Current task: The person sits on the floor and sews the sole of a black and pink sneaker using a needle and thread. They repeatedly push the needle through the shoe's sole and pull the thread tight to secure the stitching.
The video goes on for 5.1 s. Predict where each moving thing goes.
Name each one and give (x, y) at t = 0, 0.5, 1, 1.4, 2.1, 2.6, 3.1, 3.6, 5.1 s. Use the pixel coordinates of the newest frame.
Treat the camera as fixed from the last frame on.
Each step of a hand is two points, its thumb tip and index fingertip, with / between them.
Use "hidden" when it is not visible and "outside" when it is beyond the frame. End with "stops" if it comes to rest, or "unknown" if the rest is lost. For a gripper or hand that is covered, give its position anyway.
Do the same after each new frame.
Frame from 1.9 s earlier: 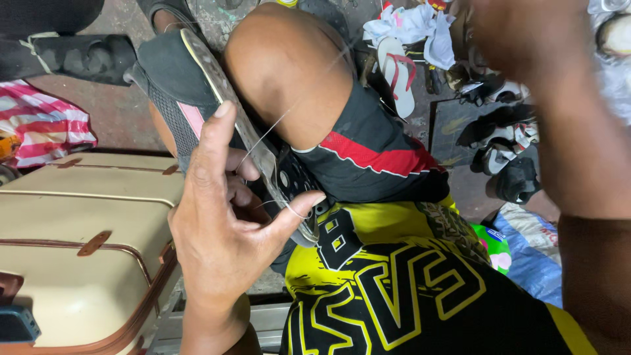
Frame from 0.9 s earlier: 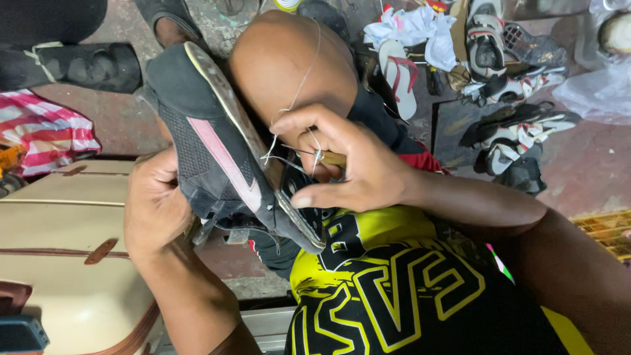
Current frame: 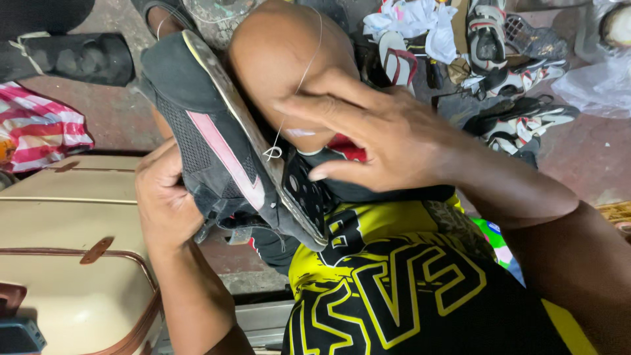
black and pink sneaker: (229, 146) (229, 153) (242, 152) (244, 163) (230, 174) (194, 216) (189, 220) (207, 194) (214, 193)
sewing awl with yellow handle: (332, 139) (348, 114) (306, 105) (271, 98) (357, 140) (284, 245) (271, 246) (290, 215) (255, 202)
white sewing thread: (286, 116) (291, 144) (297, 64) (288, 57) (308, 131) (233, 205) (233, 205) hidden hidden
left hand: (229, 169)/(214, 157) (218, 182)/(215, 162) (255, 183)/(250, 161) (260, 183)/(247, 167) (214, 187)/(207, 154) (179, 270)/(167, 210) (181, 273)/(171, 215) (193, 225)/(203, 197) (234, 221)/(233, 202)
right hand: (317, 179)/(276, 102) (318, 131)/(330, 137) (260, 109)/(277, 131) (225, 104)/(265, 118) (356, 104)/(326, 115) (278, 246)/(250, 241) (262, 250)/(225, 249) (278, 222)/(246, 221) (247, 211)/(237, 207)

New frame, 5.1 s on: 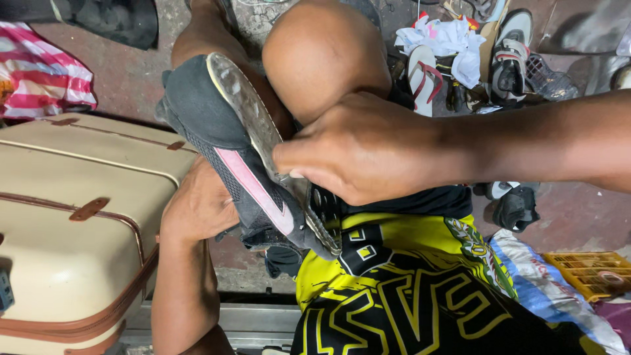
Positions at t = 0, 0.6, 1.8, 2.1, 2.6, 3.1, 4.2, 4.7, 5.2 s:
black and pink sneaker: (251, 163) (253, 163) (265, 167) (264, 164) (265, 152) (260, 151) (273, 146) (278, 141) (275, 147)
sewing awl with yellow handle: (311, 170) (328, 161) (337, 173) (331, 176) (328, 156) (326, 139) (345, 158) (349, 156) (353, 154)
white sewing thread: hidden (180, 177) (302, 170) (299, 172) (298, 162) (298, 150) (313, 167) (302, 150) (309, 142)
left hand: (267, 195)/(268, 176) (153, 168)/(156, 175) (244, 168)/(256, 151) (253, 176)/(264, 157) (258, 173)/(270, 165) (247, 167)/(257, 156) (259, 188)/(260, 146) (345, 209)/(282, 112) (354, 219)/(274, 113)
right hand: (302, 177)/(292, 172) (312, 175)/(301, 170) (318, 183)/(310, 176) (317, 182)/(311, 172) (331, 177)/(313, 159) (311, 159)/(352, 137) (328, 176)/(326, 174) (335, 151)/(339, 136) (495, 69)/(496, 42)

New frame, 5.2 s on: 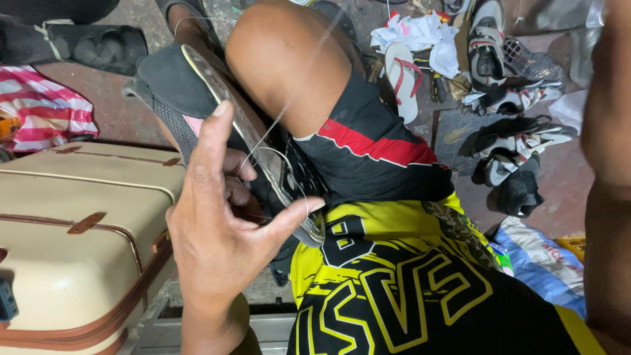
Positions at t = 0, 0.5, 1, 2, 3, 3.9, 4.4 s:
black and pink sneaker: (229, 140) (235, 145) (235, 145) (234, 143) (220, 131) (212, 210) (205, 239)
sewing awl with yellow handle: (313, 141) (314, 138) (330, 139) (327, 127) (252, 80) (285, 154) (275, 212)
white sewing thread: (268, 133) (273, 142) (277, 140) (297, 151) (275, 153) (252, 189) (252, 189)
left hand: (321, 203)/(215, 106) (222, 191)/(168, 149) (178, 162)/(169, 186) (212, 171)/(197, 197) (252, 166)/(243, 157) (202, 222)/(194, 183) (195, 247)/(183, 191)
right hand: (451, 40)/(447, 13) (331, 123)/(301, 102) (299, 184)/(279, 110) (303, 152)/(311, 144) (214, 82)/(245, 102) (258, 168)/(249, 148) (274, 224)/(265, 200)

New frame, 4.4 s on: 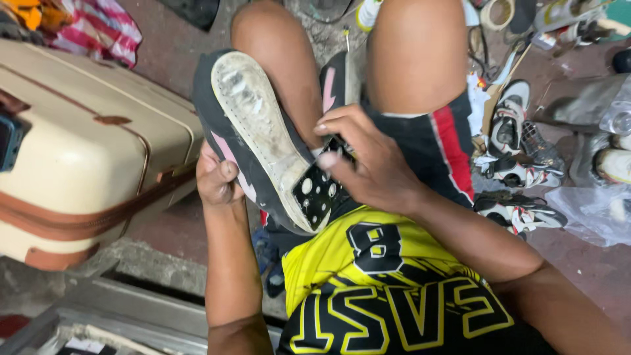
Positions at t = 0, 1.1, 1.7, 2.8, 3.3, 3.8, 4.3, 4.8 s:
black and pink sneaker: (261, 143) (279, 110) (284, 113) (284, 109) (286, 109) (285, 108) (295, 109) (300, 124)
sewing awl with yellow handle: (333, 146) (343, 143) (339, 125) hidden hidden hidden (359, 105) (364, 103)
white sewing thread: (294, 153) hidden hidden hidden hidden hidden (233, 124) (281, 126)
left hand: (229, 163)/(235, 112) (223, 160)/(252, 129) (288, 150)/(287, 126) (288, 147)/(293, 131) (287, 148)/(290, 134) (287, 147)/(292, 132) (227, 112)/(229, 116) (285, 132)/(282, 127)
right hand: (331, 154)/(327, 133) (343, 148)/(315, 130) (342, 131)/(318, 121) (332, 122)/(326, 117) (325, 119)/(323, 114) (314, 116)/(317, 108) (339, 114)/(330, 112) (347, 119)/(335, 119)

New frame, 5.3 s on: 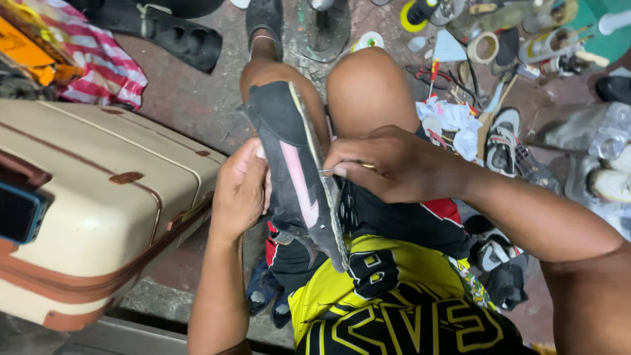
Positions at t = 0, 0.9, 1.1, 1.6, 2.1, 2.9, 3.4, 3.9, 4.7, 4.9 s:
black and pink sneaker: (301, 176) (294, 175) (290, 171) (292, 167) (291, 162) (303, 153) (305, 157) (299, 166) (320, 178) (309, 165)
sewing awl with yellow handle: (355, 167) (334, 173) (327, 171) (330, 168) (331, 159) (326, 157) (322, 156) (336, 161) (356, 170) (363, 167)
white sewing thread: (325, 174) (322, 174) (315, 171) (316, 167) (317, 162) hidden hidden hidden hidden hidden
left hand: (263, 152)/(283, 153) (285, 176)/(296, 168) (283, 175)/(294, 173) (276, 172)/(290, 170) (271, 166)/(278, 165) (332, 176)/(327, 129) (328, 174)/(325, 132) (317, 178)/(314, 142) (332, 178)/(331, 139) (321, 175)/(322, 138)
right hand: (341, 173)/(331, 171) (334, 182)/(333, 171) (333, 181)/(332, 168) (328, 176)/(333, 163) (324, 171)/(354, 162) (319, 167)/(328, 151) (315, 173)/(341, 159) (362, 166)/(333, 142) (342, 171)/(344, 174) (341, 163)/(339, 182)

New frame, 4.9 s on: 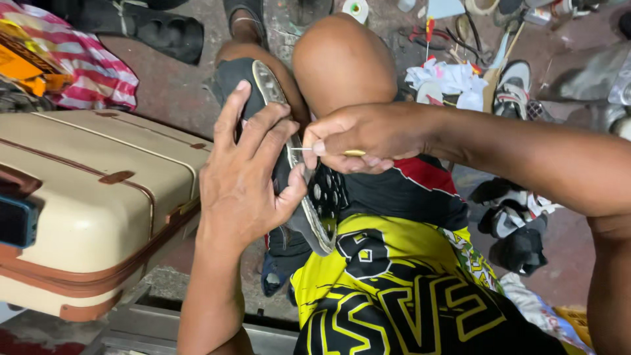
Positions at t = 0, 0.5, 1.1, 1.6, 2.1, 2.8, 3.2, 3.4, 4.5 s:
black and pink sneaker: (281, 158) (270, 153) (273, 150) (267, 141) (268, 141) (280, 134) (273, 131) stops
sewing awl with yellow handle: (343, 152) (342, 155) (329, 152) (298, 143) (341, 145) (324, 140) (315, 137) (324, 146) hidden
white sewing thread: hidden hidden hidden hidden (300, 137) (301, 126) (271, 147) (281, 150) (281, 159)
left hand: (297, 166)/(293, 127) (287, 164)/(285, 129) (293, 162)/(292, 124) (290, 165)/(286, 112) (299, 170)/(286, 115) (294, 134)/(283, 127) (258, 139)/(246, 140) (255, 154)/(243, 138) (320, 193)/(278, 104)
right hand: (319, 150)/(320, 170) (312, 153)/(312, 168) (326, 153)/(320, 150) (309, 156)/(322, 136) (333, 163)/(342, 143) (322, 179)/(334, 169) (309, 146)/(303, 126) (309, 161)/(313, 155) (303, 160)/(303, 145)

